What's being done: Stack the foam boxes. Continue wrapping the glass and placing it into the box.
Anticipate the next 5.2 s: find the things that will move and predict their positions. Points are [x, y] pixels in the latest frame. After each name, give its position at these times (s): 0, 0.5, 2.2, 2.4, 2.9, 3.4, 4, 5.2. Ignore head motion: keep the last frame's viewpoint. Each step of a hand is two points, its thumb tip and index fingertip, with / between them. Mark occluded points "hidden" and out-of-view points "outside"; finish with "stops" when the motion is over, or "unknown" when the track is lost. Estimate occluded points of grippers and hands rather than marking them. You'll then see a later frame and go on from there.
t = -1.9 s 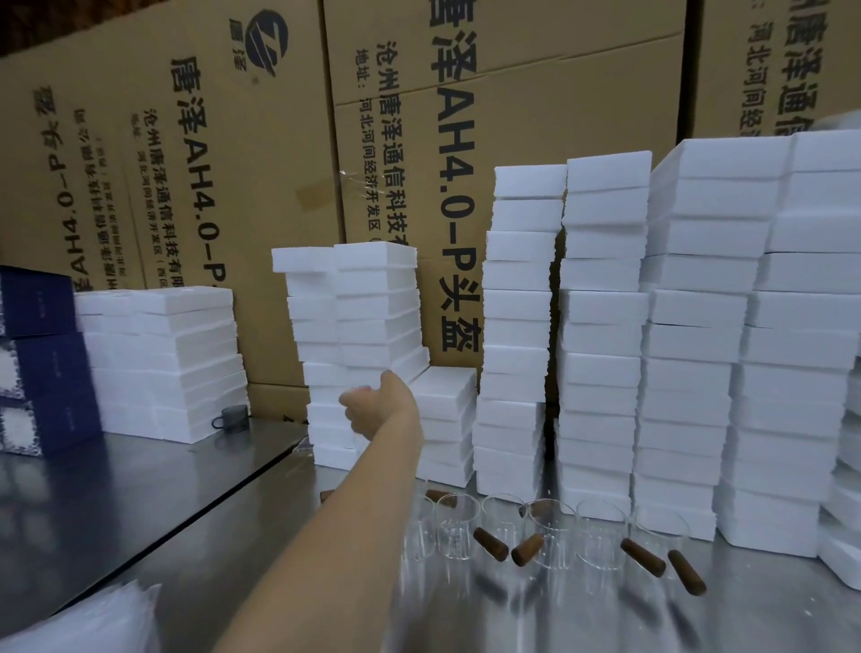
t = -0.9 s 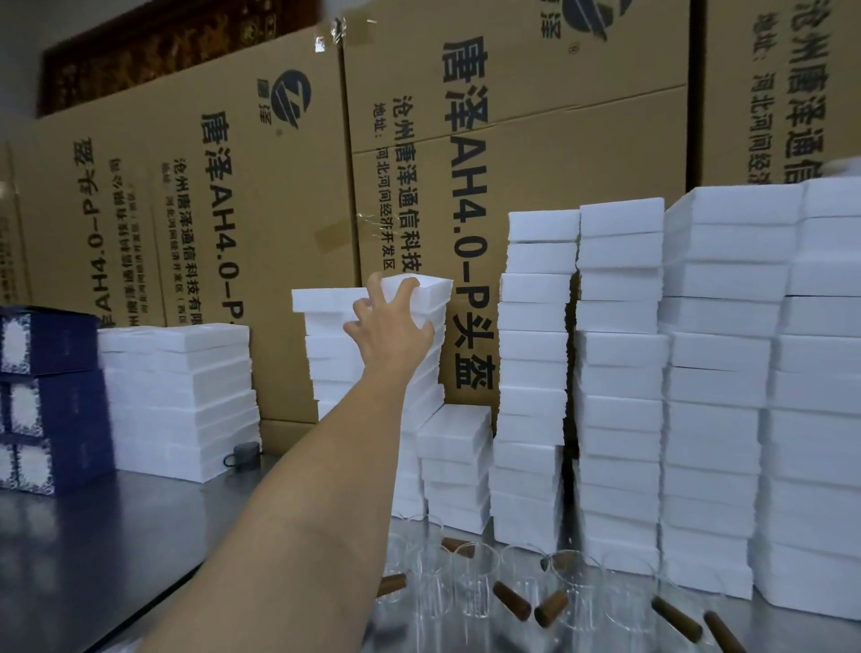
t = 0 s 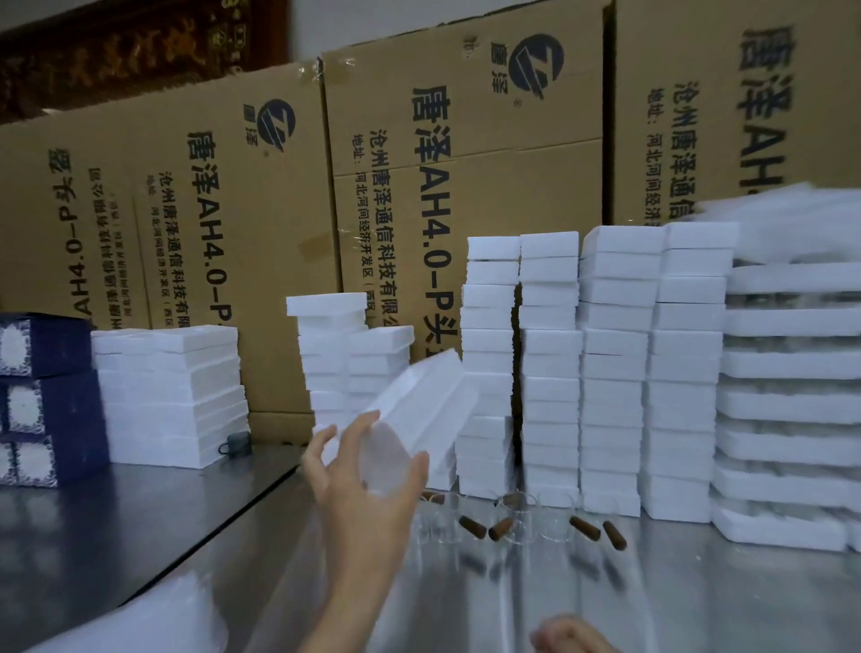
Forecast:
clear bubble wrap bag: [141, 622] [141, 622] [106, 651] [135, 634] [413, 639] outside outside outside
glass cup with wooden handle: [601, 522] [601, 522] [601, 522] [601, 522] [601, 522] [601, 522] [601, 522] [623, 540]

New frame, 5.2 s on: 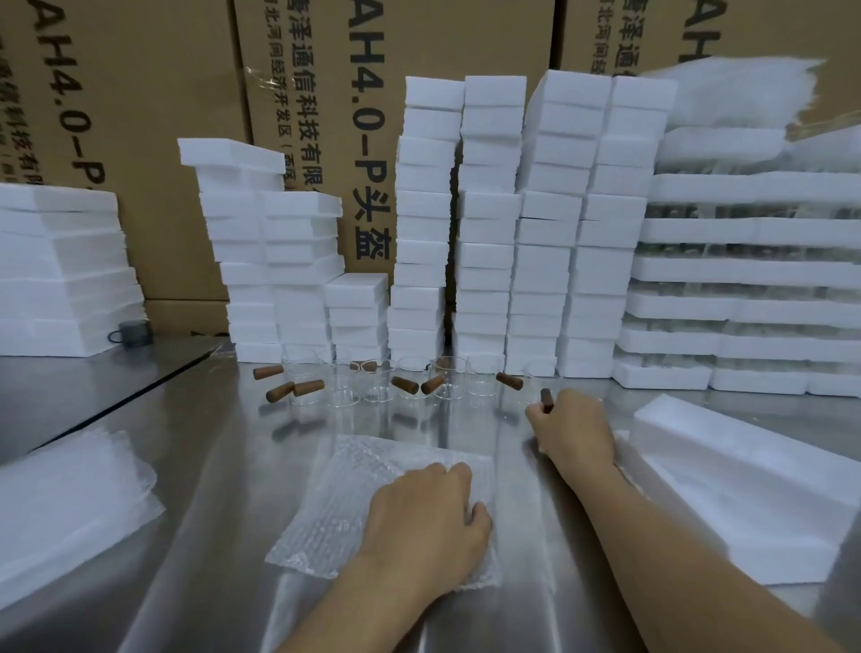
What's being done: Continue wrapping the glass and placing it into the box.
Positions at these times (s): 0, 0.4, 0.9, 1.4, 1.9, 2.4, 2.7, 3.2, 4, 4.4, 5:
clear bubble wrap bag: [381, 512] [379, 517] [394, 534] stops
glass cup with wooden handle: [542, 384] [563, 423] [530, 405] [468, 340] [473, 342] [514, 337] [486, 338] [477, 340] [478, 343] [469, 345] [446, 355]
left hand: [483, 492]/[460, 503] [480, 496]/[454, 507] [506, 446]/[513, 466] [480, 392]/[507, 387] [480, 396]/[508, 386] [489, 390]/[524, 391] [501, 400]/[501, 384] [498, 404]/[490, 381] [503, 405]/[488, 384] [495, 412]/[486, 391] [480, 409]/[492, 393]
right hand: [543, 406]/[550, 425] [551, 467]/[568, 489] [526, 448]/[526, 483] [489, 421]/[476, 413] [490, 427]/[472, 418] [493, 413]/[475, 443] [499, 408]/[466, 435] [496, 410]/[469, 440] [497, 410]/[479, 448] [492, 412]/[471, 451] [502, 400]/[477, 437]

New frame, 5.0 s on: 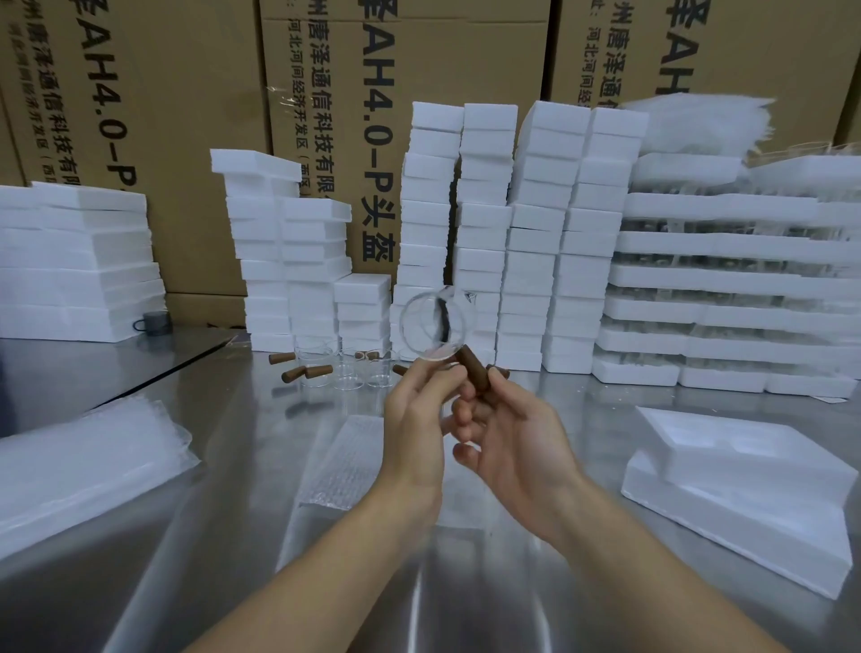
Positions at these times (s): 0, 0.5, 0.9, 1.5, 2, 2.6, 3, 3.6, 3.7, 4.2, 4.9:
clear bubble wrap bag: [393, 473] [393, 473] [393, 473] [393, 473] [393, 473] [393, 473] [394, 472] [392, 451] [395, 445] [443, 399] [486, 427]
glass cup with wooden handle: [439, 330] [465, 362] [460, 370] [456, 375] [454, 378] [440, 388] [512, 364] [466, 402] [455, 413] stops
left hand: [464, 372]/[474, 364] [467, 378]/[439, 356] [439, 386]/[452, 395] [430, 378]/[471, 394] [427, 372]/[476, 401] [410, 376]/[446, 404] [476, 457]/[456, 443] [409, 392]/[418, 404] [409, 384]/[418, 390] [494, 421]/[501, 418] [445, 381]/[416, 353]
right hand: [482, 368]/[461, 394] [528, 367]/[508, 397] [459, 414]/[486, 355] [461, 413]/[486, 354] [457, 415]/[482, 355] [466, 418]/[462, 390] [518, 384]/[500, 405] [489, 413]/[482, 441] [485, 423]/[482, 452] [500, 441]/[488, 459] [472, 433]/[466, 425]

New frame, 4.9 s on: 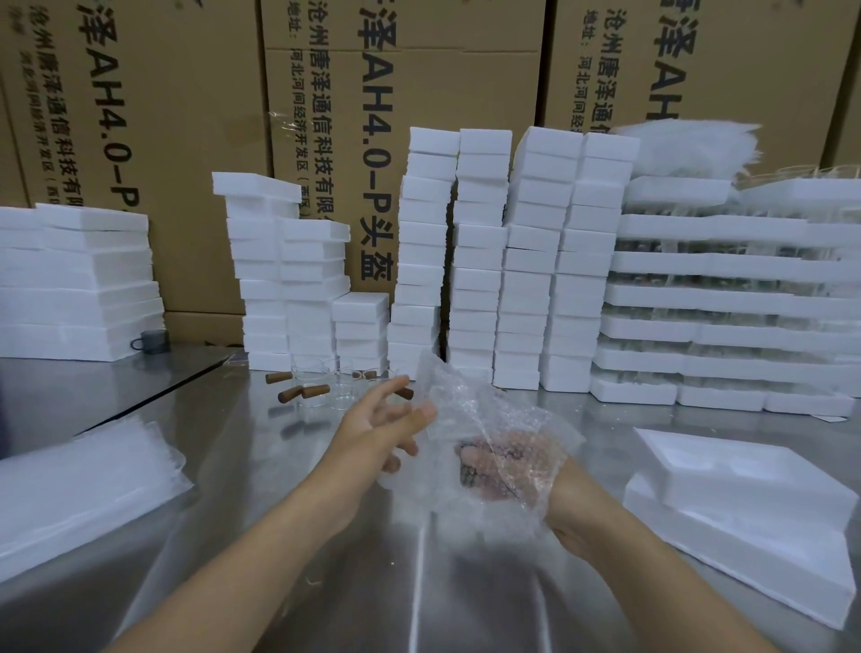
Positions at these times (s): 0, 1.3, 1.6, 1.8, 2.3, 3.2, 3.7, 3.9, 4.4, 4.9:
clear bubble wrap bag: [482, 451] [488, 471] [477, 461] [449, 442] [458, 446] [452, 448] [452, 436] [451, 439] stops
glass cup with wooden handle: [457, 438] [446, 454] [442, 447] [420, 426] [432, 444] [435, 453] [434, 442] [437, 444] [453, 455] [450, 453]
left hand: [441, 403]/[412, 375] [458, 417]/[462, 421] [439, 403]/[437, 407] [407, 382]/[414, 392] [430, 397]/[440, 409] [462, 426]/[452, 426] [443, 400]/[453, 414] [444, 404]/[449, 418] [471, 425]/[456, 429] [470, 422]/[458, 420]

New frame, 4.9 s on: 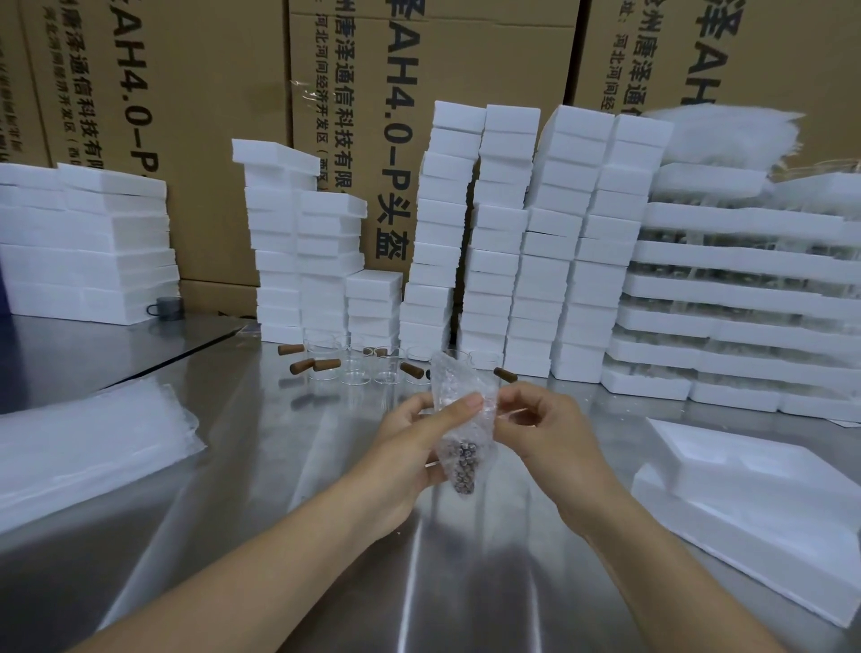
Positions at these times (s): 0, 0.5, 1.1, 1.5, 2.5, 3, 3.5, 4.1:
white foam box half: [755, 470] [755, 470] [755, 470] [755, 470] [477, 410] [446, 445] [447, 468] [441, 469]
clear bubble wrap bag: [464, 421] [463, 424] [435, 390] [447, 414] [398, 378] [414, 375] [433, 414] [425, 429]
glass cup with wooden handle: [461, 431] [462, 433] [435, 391] [447, 416] [398, 378] [414, 375] [433, 417] [425, 432]
left hand: [484, 400]/[469, 399] [484, 402]/[466, 403] [440, 363]/[435, 365] [473, 393]/[450, 392] [398, 349]/[401, 360] [430, 365]/[397, 343] [456, 430]/[439, 376] [440, 439]/[424, 401]
right hand: [486, 423]/[480, 411] [499, 418]/[492, 442] [474, 404]/[477, 395] [476, 404]/[470, 396] [560, 453]/[491, 409] [511, 452]/[487, 463] [484, 475]/[493, 466] [488, 475]/[495, 465]

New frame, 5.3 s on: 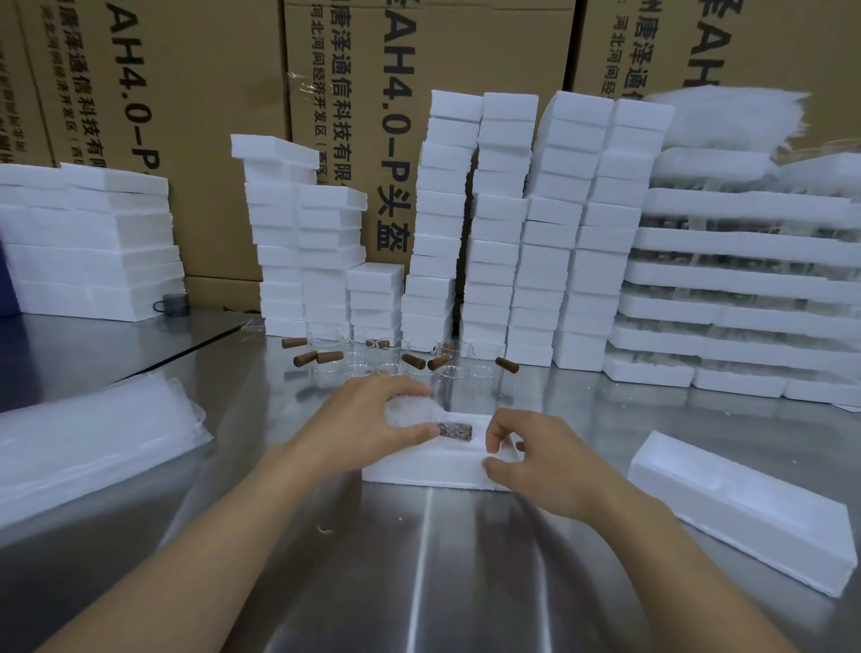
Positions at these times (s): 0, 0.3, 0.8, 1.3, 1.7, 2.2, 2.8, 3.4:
white foam box half: [743, 509] [743, 509] [701, 478] [501, 350] [475, 348] [455, 379] [446, 394] [436, 410]
left hand: [440, 429]/[432, 390] [425, 447]/[422, 390] [417, 440]/[413, 402] [425, 401]/[402, 310] [442, 408]/[410, 301] [416, 398]/[403, 342] [399, 406]/[397, 342] [390, 432]/[399, 375]
right hand: [485, 459]/[493, 450] [574, 424]/[577, 399] [588, 457]/[584, 415] [561, 344]/[566, 309] [565, 351]/[545, 330] [534, 371]/[512, 387] [523, 384]/[510, 397] [514, 400]/[507, 411]

